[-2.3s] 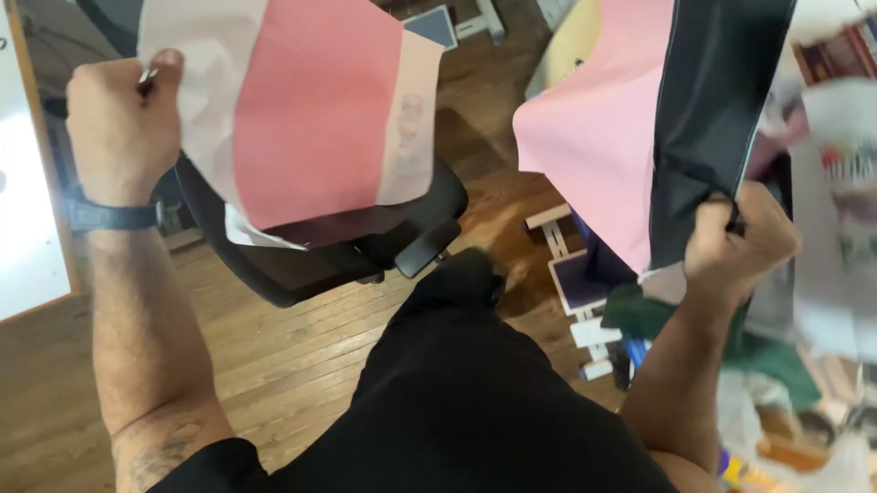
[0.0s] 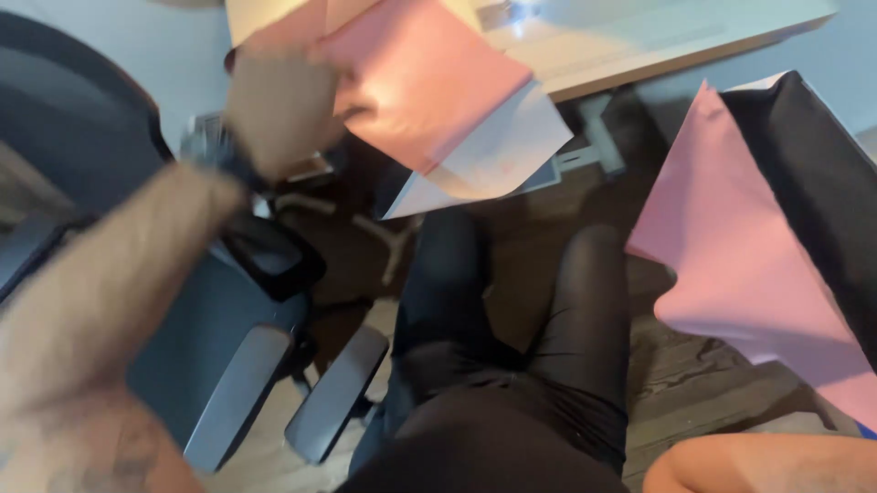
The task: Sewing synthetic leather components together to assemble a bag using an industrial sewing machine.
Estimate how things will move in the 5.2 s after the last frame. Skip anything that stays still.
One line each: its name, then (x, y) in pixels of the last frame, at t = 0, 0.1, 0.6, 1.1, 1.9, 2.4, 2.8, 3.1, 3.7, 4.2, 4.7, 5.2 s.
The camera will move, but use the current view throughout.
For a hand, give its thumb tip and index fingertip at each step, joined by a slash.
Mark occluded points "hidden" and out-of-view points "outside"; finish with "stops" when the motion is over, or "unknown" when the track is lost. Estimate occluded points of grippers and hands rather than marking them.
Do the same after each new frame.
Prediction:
pink, white and black bag piece with printed logos: (418, 89) (380, 105) (360, 199) (413, 181) (353, 226) (358, 199) (354, 156) (369, 183) (356, 164) (344, 164) stops
pink, black and pale blue bag piece: (761, 233) (742, 237) (663, 328) (644, 246) (613, 238) (586, 231) (586, 231) (586, 231) (586, 231) (586, 231) hidden hidden
black thread snips: hidden hidden hidden (372, 325) hidden hidden hidden (438, 90) (390, 139) (404, 133) (387, 23) (388, 13)
left hand: (364, 104)/(334, 80) (343, 193)/(313, 174) (381, 346)/(365, 273) (403, 321)/(371, 271) (553, 212)/(570, 177) (357, 48)/(357, 41) outside/(345, 8) (379, 91)/(355, 74) (291, 30)/outside (348, 22)/(345, 36) (359, 46)/(356, 38) (362, 49)/(349, 29)
right hand: (807, 207)/(819, 213) (783, 265)/(798, 267) (731, 327)/(753, 339) (691, 258)/(692, 254) (554, 224)/(530, 198) (407, 112)/(395, 116) (424, 110)/(417, 113) (413, 108)/(439, 110) (389, 144)/(379, 118) (388, 143)/(385, 118) (392, 17)/(374, 29) (386, 10)/(379, 15)

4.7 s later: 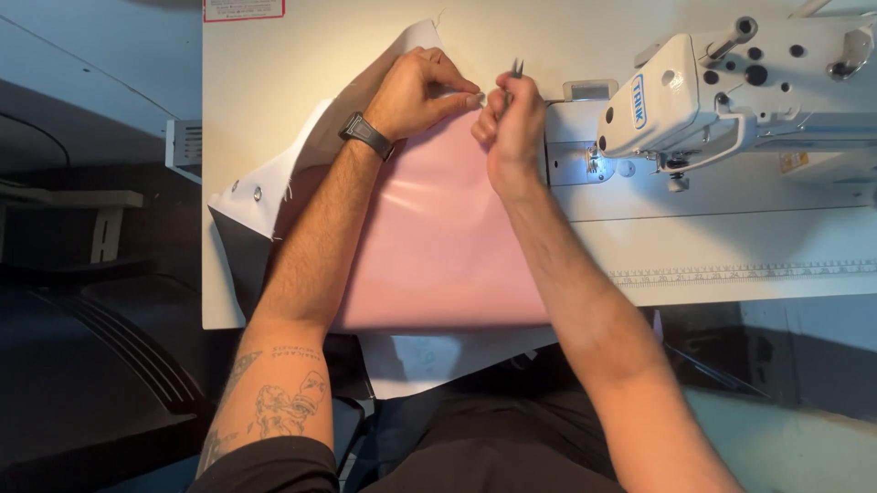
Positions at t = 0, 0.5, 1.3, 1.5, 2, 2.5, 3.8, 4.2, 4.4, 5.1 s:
pink, white and black bag piece with printed logos: (418, 226) (424, 229) (424, 228) (425, 227) (425, 231) (428, 233) (416, 244) (419, 245) stops
black thread snips: (514, 82) (520, 74) (512, 89) (502, 96) (491, 110) (494, 104) (453, 138) (470, 124) (457, 143) (455, 154)
left hand: (473, 103)/(471, 90) (476, 114)/(467, 84) (466, 100)/(464, 93) (459, 80)/(454, 78) (460, 78)/(448, 76) (456, 78)/(446, 79) (455, 108)/(458, 112) (443, 73)/(450, 79) (424, 64)/(429, 74) (453, 66)/(457, 73)
right hand: (522, 76)/(496, 86) (519, 76)/(507, 70) (505, 79)/(507, 80) (490, 88)/(496, 84) (477, 104)/(487, 89) (479, 100)/(487, 89) (445, 145)/(453, 129) (461, 123)/(464, 119) (450, 141)/(455, 130) (435, 160)/(445, 150)

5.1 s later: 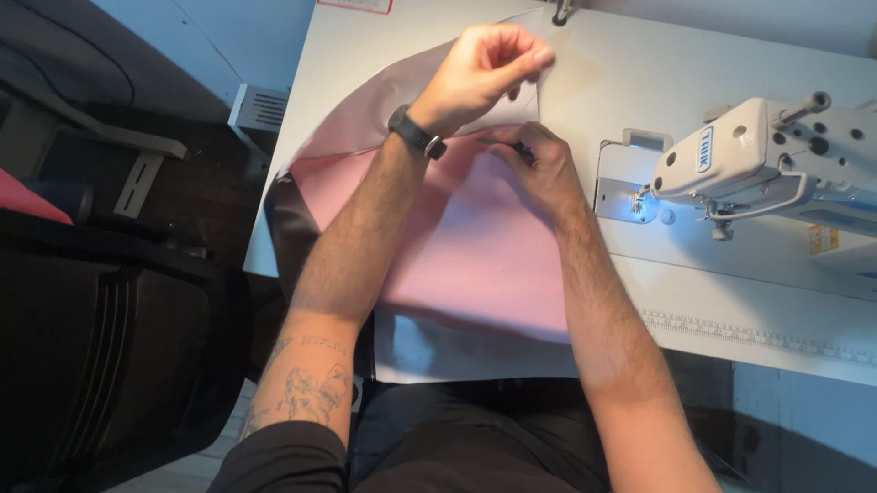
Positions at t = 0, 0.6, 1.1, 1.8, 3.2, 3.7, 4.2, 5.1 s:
pink, white and black bag piece with printed logos: (452, 233) (448, 218) (442, 241) (463, 253) (442, 308) (442, 308) (442, 308) (434, 279)
black thread snips: (513, 148) (517, 130) (543, 215) (756, 336) (426, 266) (451, 252) (705, 332) (781, 385)
left hand: (545, 57)/(543, 67) (174, 119)/(165, 79) (270, 172)/(262, 194) (298, 192)/(288, 185) (352, 265)/(374, 234) (148, 336)/(150, 342) (370, 293)/(397, 254) (421, 302)/(424, 231)
right hand: (492, 149)/(503, 142) (512, 123)/(518, 117) (535, 189)/(538, 177) (759, 337)/(767, 317) (464, 236)/(455, 229) (486, 233)/(481, 234) (706, 336)/(721, 332) (510, 386)/(504, 346)

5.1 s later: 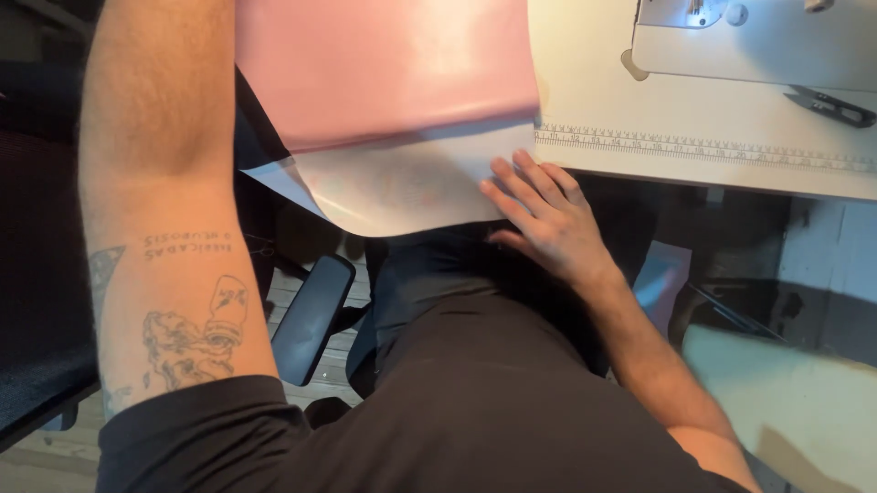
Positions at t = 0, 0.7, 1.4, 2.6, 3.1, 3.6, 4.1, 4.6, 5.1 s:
pink, white and black bag piece with printed logos: (391, 75) (365, 36) (376, 46) (441, 1) (386, 48) (386, 32) (364, 58) (337, 53) (315, 53)
black thread snips: (830, 107) (830, 107) (830, 107) hidden hidden hidden hidden (290, 101) (265, 87)
left hand: (389, 131)/(382, 34) (463, 182)/(448, 5) (444, 145)/(438, 127) (221, 230)/(218, 222) (307, 143)/(256, 53) (316, 108)/(277, 73) (294, 131)/(295, 113) (291, 177)/(306, 155) (289, 173)/(277, 169)
right hand: (497, 231)/(488, 183) (501, 61)/(497, 38) (530, 64)/(531, 49) outside (432, 135)/(428, 101) (688, 130)/(689, 121) unknown

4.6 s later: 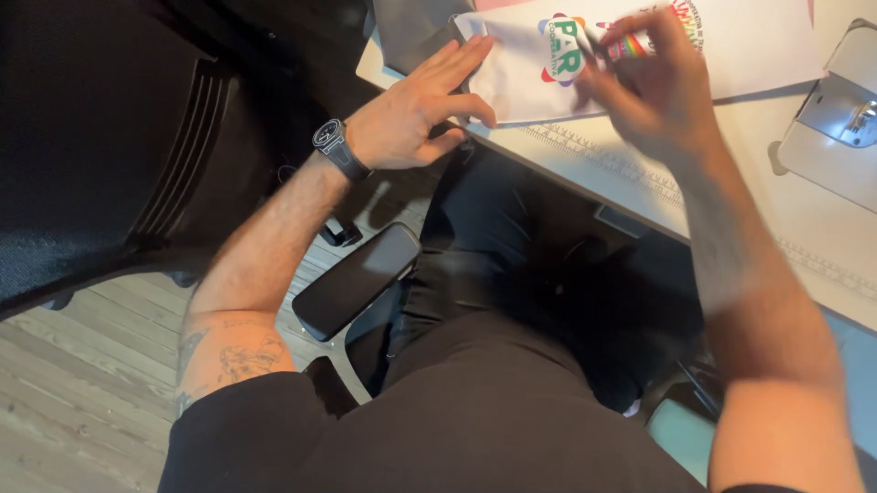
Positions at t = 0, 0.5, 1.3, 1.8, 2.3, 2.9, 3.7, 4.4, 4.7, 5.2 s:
pink, white and black bag piece with printed logos: (617, 34) (620, 23) (615, 26) (615, 26) (615, 26) (615, 26) (615, 26) (615, 26) outside outside
black thread snips: (592, 52) (557, 42) (557, 54) (511, 91) (510, 98) (494, 127) (540, 104) (592, 75) (544, 6) (537, 22)
left hand: (457, 136)/(485, 121) (465, 130)/(459, 123) (463, 137)/(461, 135) (461, 141)/(457, 142) (465, 142)/(460, 147) (459, 151)/(457, 155) (366, 93)/(357, 69) (474, 67)/(465, 55) (485, 94)/(483, 86) (480, 63)/(474, 68)
right hand: (581, 85)/(597, 50) (537, 44)/(546, 35) (549, 28)/(541, 58) (502, 115)/(492, 102) (495, 129)/(489, 117) (489, 155)/(477, 128) (534, 130)/(524, 132) (580, 99)/(568, 98) (535, 20)/(524, 22) (524, 38)/(520, 41)

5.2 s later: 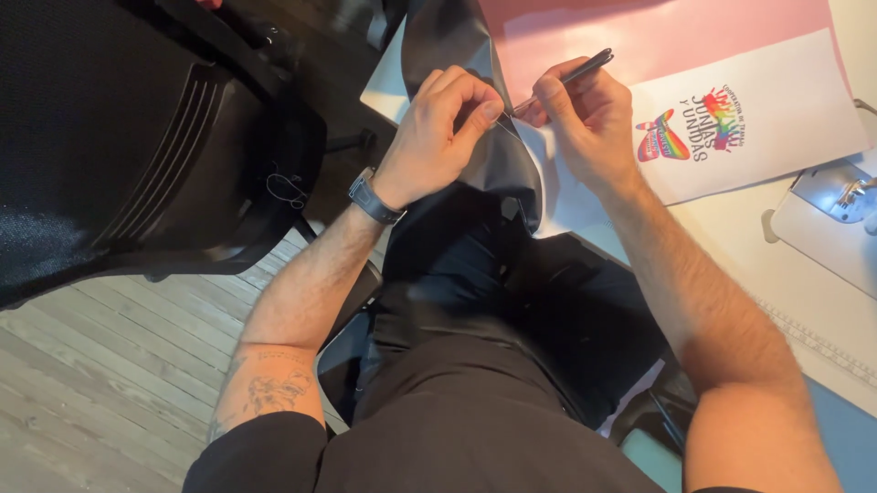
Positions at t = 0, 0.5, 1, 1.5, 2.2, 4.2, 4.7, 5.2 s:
pink, white and black bag piece with printed logos: (651, 75) (651, 75) (651, 75) (644, 15) outside hidden hidden outside
pink, black and pale blue bag piece: (634, 394) (634, 394) (634, 394) (634, 394) (634, 394) (634, 394) (644, 441) outside
black thread snips: (565, 81) (561, 81) (605, 85) (805, 3) (774, 134) outside stops
left hand: (499, 107)/(492, 108) (462, 86)/(462, 86) (514, 139)/(485, 88) outside outside unknown
right hand: (545, 85)/(541, 86) (543, 84)/(534, 80) (589, 77)/(579, 54) outside (811, 107)/(829, 97) (585, 473)/(567, 472) (620, 470)/(611, 463) outside

